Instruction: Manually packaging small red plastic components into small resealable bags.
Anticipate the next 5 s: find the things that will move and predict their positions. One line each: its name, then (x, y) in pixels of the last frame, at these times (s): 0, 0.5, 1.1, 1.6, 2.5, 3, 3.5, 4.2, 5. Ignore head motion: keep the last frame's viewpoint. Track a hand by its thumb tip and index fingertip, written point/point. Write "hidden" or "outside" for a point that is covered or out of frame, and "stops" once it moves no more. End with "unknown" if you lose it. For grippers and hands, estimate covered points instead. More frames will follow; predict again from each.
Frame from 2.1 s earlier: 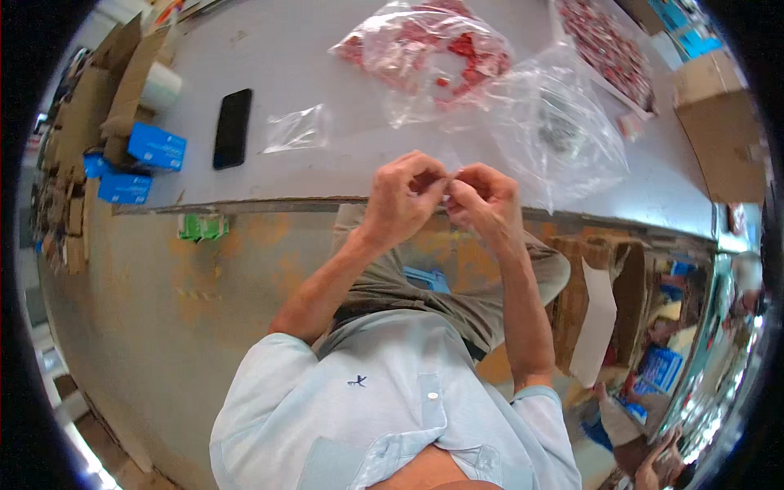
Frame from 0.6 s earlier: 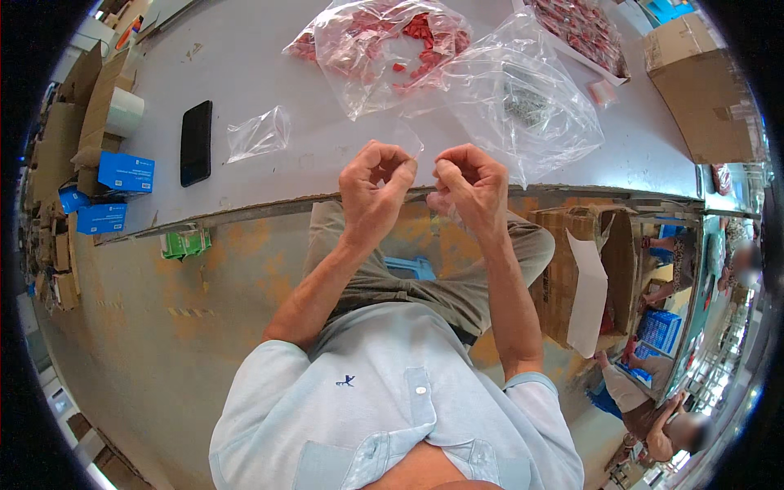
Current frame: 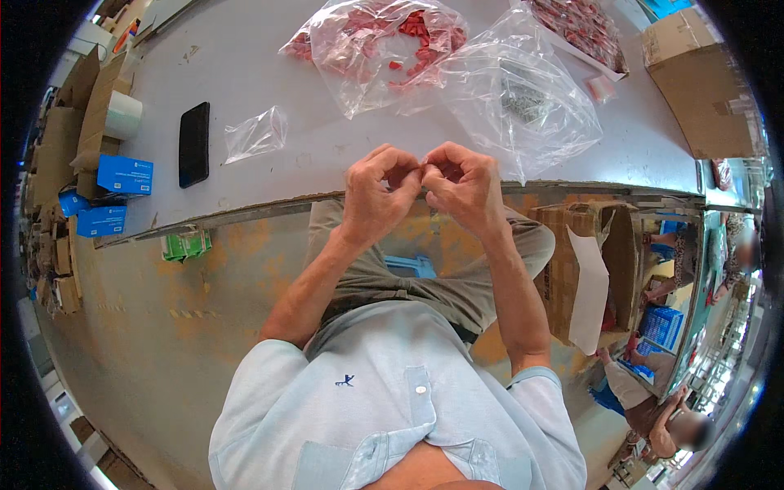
small clear resealable bag: (423, 171) (418, 155) (428, 175) (420, 156) (415, 145) (432, 166) (427, 151) (427, 153) (435, 163)
left hand: (415, 171)/(415, 168) (413, 161)/(408, 155) (419, 174)/(421, 168) (416, 161)/(416, 159) (412, 153)/(412, 150) (423, 164)/(425, 163) (419, 152)/(418, 150) (419, 155)/(423, 152) (431, 160)/(431, 156)
right hand: (431, 171)/(426, 168) (439, 163)/(436, 165) (433, 175)/(432, 177) (431, 161)/(424, 162) (443, 158)/(438, 160) (439, 164)/(437, 164) (436, 150)/(430, 151) (446, 161)/(444, 161) (442, 156)/(438, 154)

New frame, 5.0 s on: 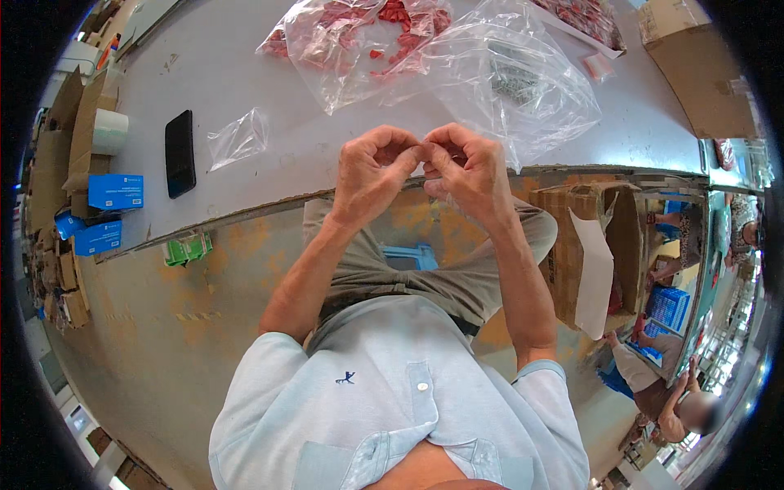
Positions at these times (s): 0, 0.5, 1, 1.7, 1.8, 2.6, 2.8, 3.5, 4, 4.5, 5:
small clear resealable bag: (423, 154) (425, 147) (420, 142) (421, 145) (421, 148) (431, 135) (439, 132) (457, 133) (460, 127) (458, 118) (457, 116)
small metal screws: hidden hidden hidden hidden hidden hidden hidden (510, 89) (513, 95) (509, 102) (465, 119)
left hand: (418, 152)/(418, 147) (414, 144)/(417, 146) (410, 142)/(406, 147) (406, 142)/(413, 138) (402, 144)/(411, 138) (417, 150)/(418, 143) (424, 149)/(425, 142) (449, 143)/(451, 138) (449, 136)/(451, 132) (448, 129)/(451, 124) (446, 129)/(449, 123)
right hand: (429, 146)/(425, 145) (433, 142)/(430, 151) (429, 145)/(433, 148) (435, 134)/(431, 143) (431, 135)/(428, 144) (517, 68)/(518, 62) (507, 68)/(511, 67) (515, 85)/(510, 89) (520, 90)/(517, 87) (519, 96)/(520, 90) (476, 112)/(480, 109)

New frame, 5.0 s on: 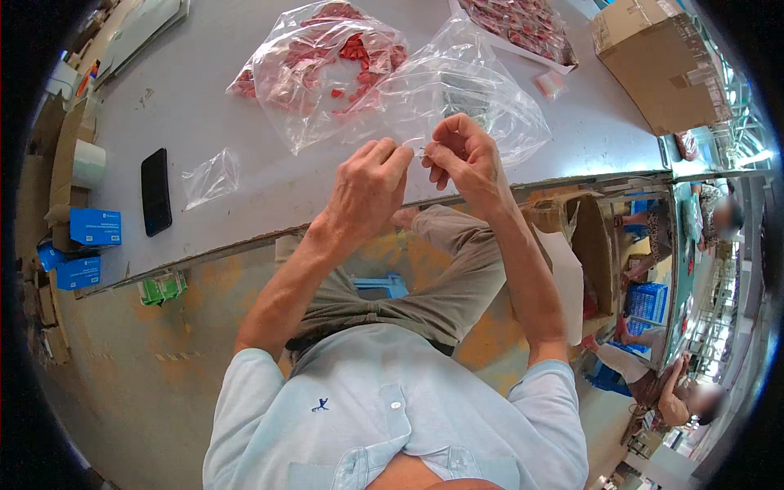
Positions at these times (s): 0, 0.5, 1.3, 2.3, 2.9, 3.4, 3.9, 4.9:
small clear resealable bag: (414, 149) (418, 155) (393, 146) (398, 152) (324, 149) (325, 157) (330, 155) (333, 158)
left hand: (404, 162)/(407, 156) (405, 171)/(408, 164) (385, 156)/(386, 152) (385, 167)/(389, 161) (320, 164)/(321, 159) (322, 165)/(324, 159) (325, 170)/(327, 163) (328, 167)/(330, 158)
right hand: (431, 145)/(435, 141) (444, 129)/(444, 127) (467, 100)/(469, 96) (428, 122)/(424, 113) (337, 90)/(332, 85) (333, 155)/(329, 150) (350, 91)/(343, 85) (339, 143)/(330, 137)

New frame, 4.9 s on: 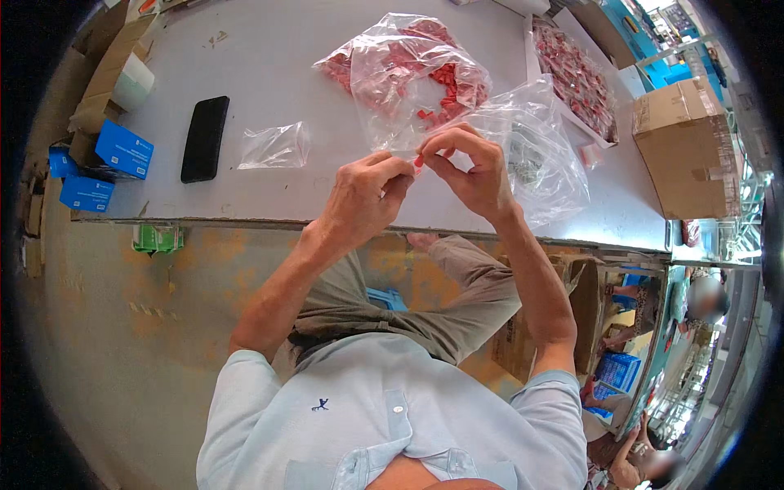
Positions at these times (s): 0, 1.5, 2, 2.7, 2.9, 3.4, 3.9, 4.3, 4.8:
small clear resealable bag: (414, 170) (476, 197) (529, 159) hidden hidden hidden hidden hidden hidden
empty clear plastic wrapper: (274, 147) (274, 147) (274, 147) (282, 146) (342, 187) (612, 318) hidden hidden hidden
stack of small red-striped zip bags: (592, 156) (592, 156) (592, 156) (592, 156) (592, 156) (592, 156) (592, 156) (588, 155) (611, 179)
small red plastic piece: hidden (468, 202) (517, 163) hidden hidden hidden hidden hidden hidden
small red plastic piece: (419, 160) (474, 207) (517, 167) hidden hidden hidden hidden hidden hidden
left hand: (407, 177)/(412, 169) (469, 182)/(468, 179) (458, 195)/(460, 184) (278, 160)/(278, 151) (329, 196)/(332, 191) (433, 231)/(442, 225) (366, 185)/(369, 166) (370, 190)/(372, 174) (375, 193)/(376, 181)
right hand: (426, 159)/(422, 151) (492, 189)/(487, 188) (553, 158)/(549, 154) (440, 236)/(436, 227) (407, 241)/(416, 213) (613, 328)/(616, 325) (603, 295)/(608, 290) (580, 162)/(592, 149) (618, 188)/(613, 184)

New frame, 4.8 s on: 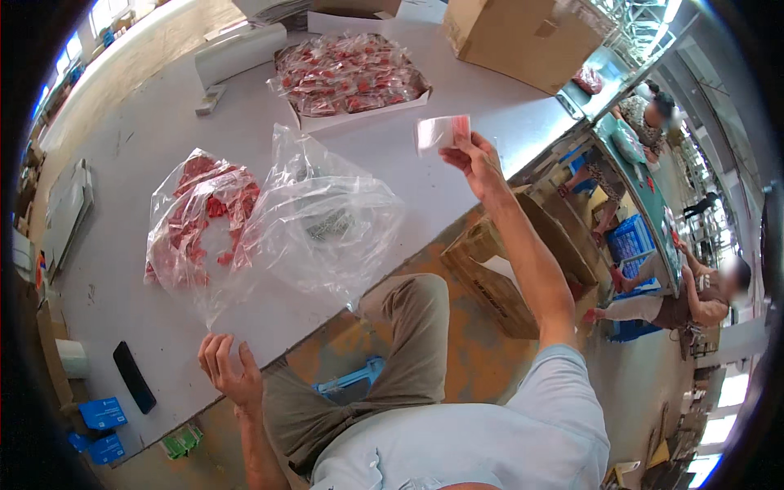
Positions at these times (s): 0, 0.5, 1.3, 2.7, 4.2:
stack of small red-striped zip bags: (443, 134) (269, 303) (160, 367) (164, 337) (172, 358)
left hand: (239, 344)/(230, 338) (238, 336)/(242, 319) (170, 361)/(172, 366) (169, 349)/(166, 350) (190, 366)/(185, 364)
right hand: (457, 135)/(452, 135) (309, 285)/(294, 281) (184, 344)/(184, 330) (173, 326)/(178, 338) (186, 353)/(192, 354)

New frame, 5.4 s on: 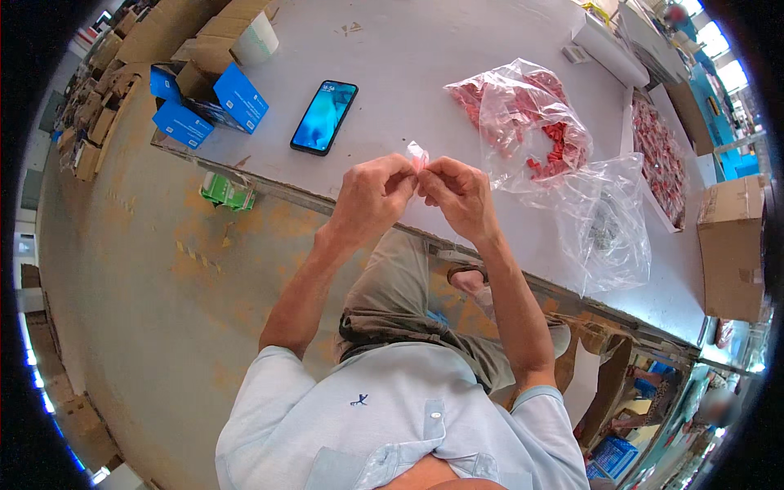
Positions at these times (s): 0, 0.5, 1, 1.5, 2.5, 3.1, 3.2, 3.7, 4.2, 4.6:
stack of small red-striped zip bags: (418, 160) (419, 160) (420, 161) (402, 158) (429, 169) (433, 164) (434, 164) (435, 166) (440, 172) (442, 177)
small clear resealable bag: hidden hidden hidden (433, 182) (438, 206) (446, 213) (447, 214) (447, 216) (451, 217) (457, 218)
left hand: (413, 175)/(411, 176) (418, 166)/(418, 179) (412, 166)/(408, 171) (395, 149)/(390, 158) (432, 167)/(434, 171) (442, 177)/(444, 176) (442, 178)/(444, 176) (443, 180)/(444, 178) (442, 178)/(445, 179) (441, 174)/(440, 179)
right hand: (422, 173)/(420, 177) (425, 169)/(425, 177) (425, 174)/(424, 181) (451, 170)/(448, 187) (442, 178)/(437, 178) (447, 185)/(446, 181) (450, 186)/(448, 182) (453, 188)/(450, 186) (453, 183)/(456, 186) (455, 181)/(454, 186)

